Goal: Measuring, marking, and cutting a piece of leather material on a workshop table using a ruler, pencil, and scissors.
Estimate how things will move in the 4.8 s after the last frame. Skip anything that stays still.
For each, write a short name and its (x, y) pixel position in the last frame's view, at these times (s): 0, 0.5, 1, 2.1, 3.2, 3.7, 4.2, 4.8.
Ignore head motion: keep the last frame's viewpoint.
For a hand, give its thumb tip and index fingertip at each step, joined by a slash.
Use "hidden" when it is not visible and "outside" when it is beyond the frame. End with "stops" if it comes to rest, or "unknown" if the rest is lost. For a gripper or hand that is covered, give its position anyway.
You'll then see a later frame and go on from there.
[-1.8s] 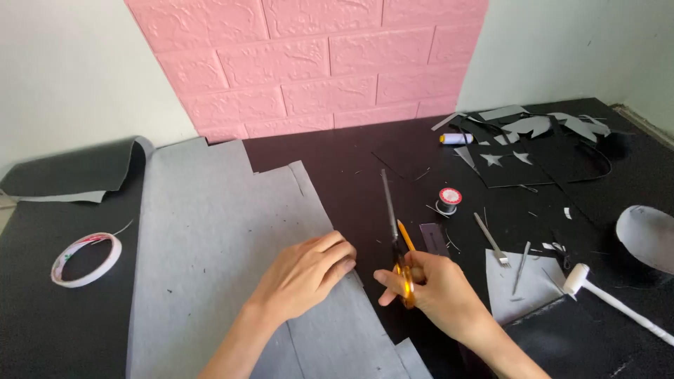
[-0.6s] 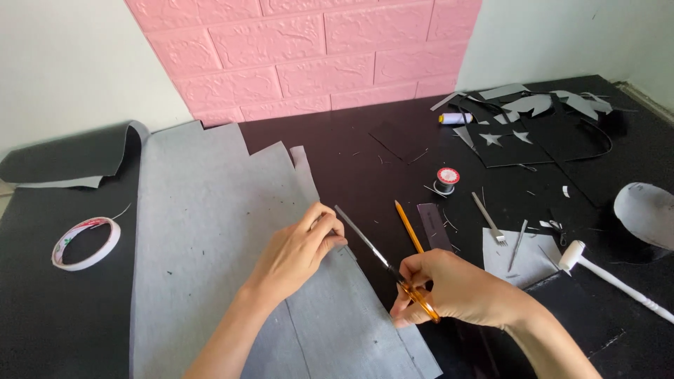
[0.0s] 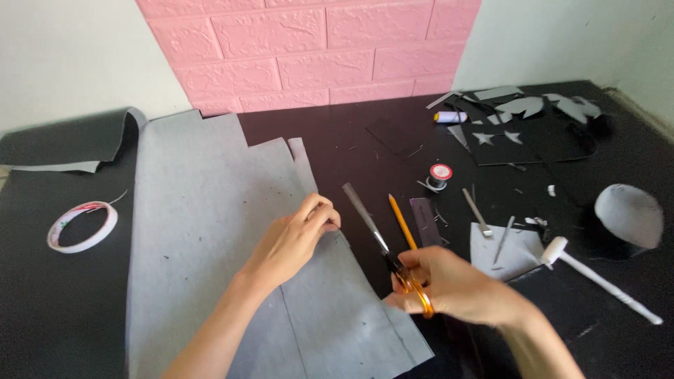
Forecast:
orange-handled scissors: (388, 255) (419, 310) (418, 310) (417, 327) (372, 242) stops
purple ruler: (428, 230) (428, 230) (428, 230) (428, 230) (428, 230) (428, 230) (428, 230) (440, 271)
large grey leather sheet: (242, 244) (242, 255) (244, 267) stops
left hand: (319, 225)/(328, 227) (331, 244)/(335, 224) outside/(354, 374) outside outside/(308, 364) (185, 215)/(147, 189) (211, 283)/(214, 262) (253, 361)/(260, 338)
right hand: (383, 303)/(409, 290) (407, 351)/(426, 343) (404, 349)/(431, 352) (421, 359)/(428, 358) (396, 222)/(413, 221) unknown

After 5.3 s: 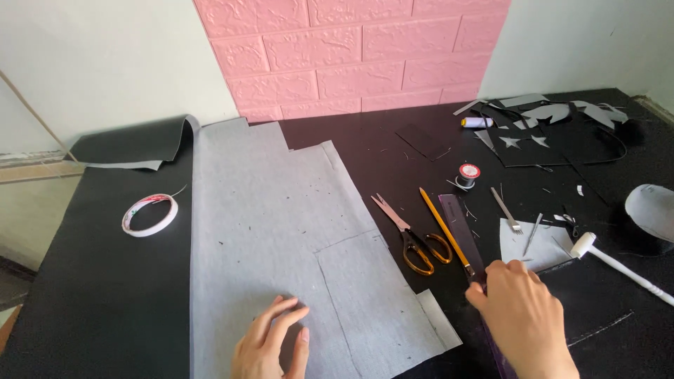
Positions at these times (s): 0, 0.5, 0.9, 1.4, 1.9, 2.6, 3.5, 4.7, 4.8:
purple ruler: (474, 261) (468, 262) (470, 267) (477, 275) (478, 270) (482, 277) (480, 273) (305, 320) (307, 318)
left hand: (305, 329)/(309, 312) (305, 332)/(309, 312) (304, 335)/(309, 313) (305, 334)/(309, 313) (305, 333)/(310, 313) (303, 332)/(308, 314) (304, 335)/(308, 312) (312, 341)/(312, 302) (315, 342)/(313, 305)
right hand: (475, 289)/(495, 295) (475, 296)/(491, 297) (477, 298)/(486, 289) (485, 301)/(501, 283) (485, 304)/(502, 282) (488, 294)/(516, 300) (489, 294)/(509, 291) (350, 330)/(341, 300) (353, 341)/(342, 305)

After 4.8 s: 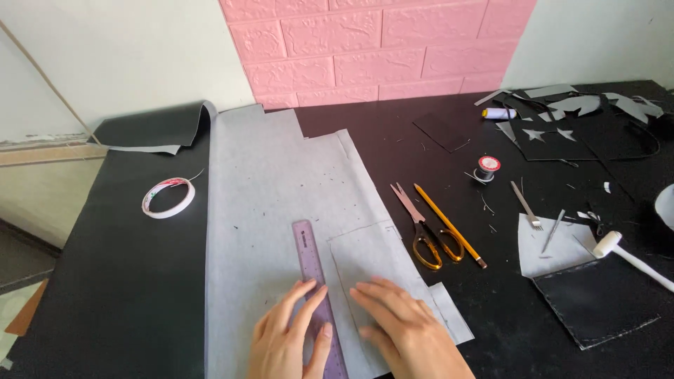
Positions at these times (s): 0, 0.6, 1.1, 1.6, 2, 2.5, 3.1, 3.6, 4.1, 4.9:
purple ruler: (320, 300) (331, 296) (333, 297) (331, 295) (333, 299) stops
yellow pencil: (450, 225) (450, 225) (450, 225) (450, 225) (450, 225) (450, 225) (450, 225) (450, 225) (450, 225) (433, 183)
left hand: (326, 325)/(325, 289) (335, 323)/(331, 281) (341, 325)/(335, 282) (347, 330)/(335, 282) (347, 331)/(335, 281) (346, 334)/(335, 285) (351, 334)/(337, 284) stops
right hand: (364, 326)/(354, 291) (369, 337)/(358, 295) (375, 332)/(358, 295) (380, 330)/(364, 295) (379, 331)/(363, 295) (378, 331)/(362, 295) (378, 331)/(362, 295) (378, 331)/(362, 295) (395, 324)/(379, 302) (426, 181)/(436, 182)

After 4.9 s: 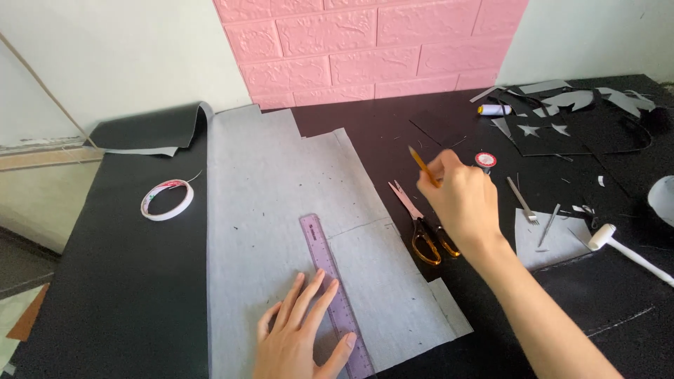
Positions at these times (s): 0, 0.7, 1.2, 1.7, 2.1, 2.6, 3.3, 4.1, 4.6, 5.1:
yellow pencil: (432, 179) (378, 204) (376, 200) (371, 203) (371, 205) (371, 205) (375, 213) (389, 235) (382, 232) (379, 236)
right hand: (425, 177)/(434, 178) (346, 210)/(345, 199) (345, 210)/(333, 226) (339, 215)/(332, 230) (339, 216)/(333, 232) (338, 216)/(333, 233) (340, 221)/(336, 239) (350, 244)/(346, 260) (343, 236)/(335, 241) (341, 235)/(333, 238)

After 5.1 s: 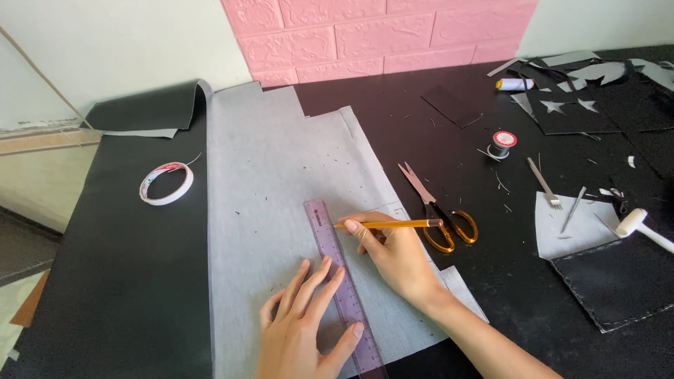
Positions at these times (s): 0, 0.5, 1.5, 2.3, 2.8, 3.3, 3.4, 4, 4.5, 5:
yellow pencil: (388, 224) (384, 228) (406, 247) (450, 324) (481, 372) (484, 374) (484, 367) (507, 331) (505, 332) (502, 329)
right hand: (347, 223)/(338, 226) (348, 226)/(337, 225) (364, 249)/(349, 258) (395, 318)/(375, 319) (403, 351)/(399, 359) (408, 352)/(400, 366) (410, 356)/(403, 371) (464, 324)/(437, 334) (460, 326)/(435, 340) (458, 321)/(433, 335)

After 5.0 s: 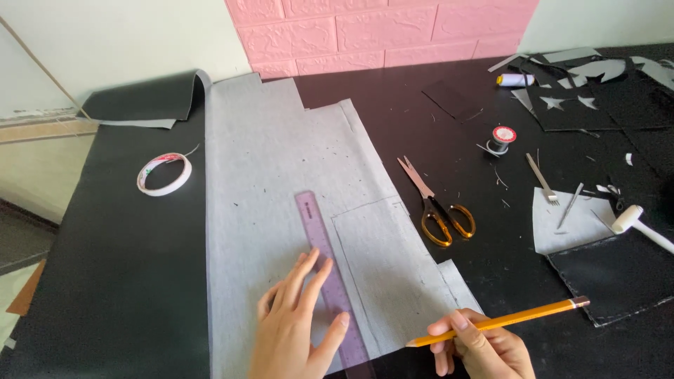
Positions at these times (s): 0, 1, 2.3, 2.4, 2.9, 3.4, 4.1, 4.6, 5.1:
purple ruler: (331, 280) (325, 201) (357, 194) (358, 194) (356, 197) stops
yellow pencil: (498, 322) (410, 178) (441, 175) (415, 190) (421, 188) (422, 188) (423, 187) (401, 187) (385, 180)
left hand: (346, 315)/(332, 264) (296, 202)/(337, 201) (324, 216)/(326, 201) stops
right hand: (454, 315)/(430, 328) (399, 163)/(384, 155) (414, 178)/(429, 169) (394, 191)/(407, 185) (395, 196)/(416, 189) (396, 194)/(416, 191) (395, 190)/(413, 189) (382, 161)/(359, 174) (357, 173)/(353, 200)

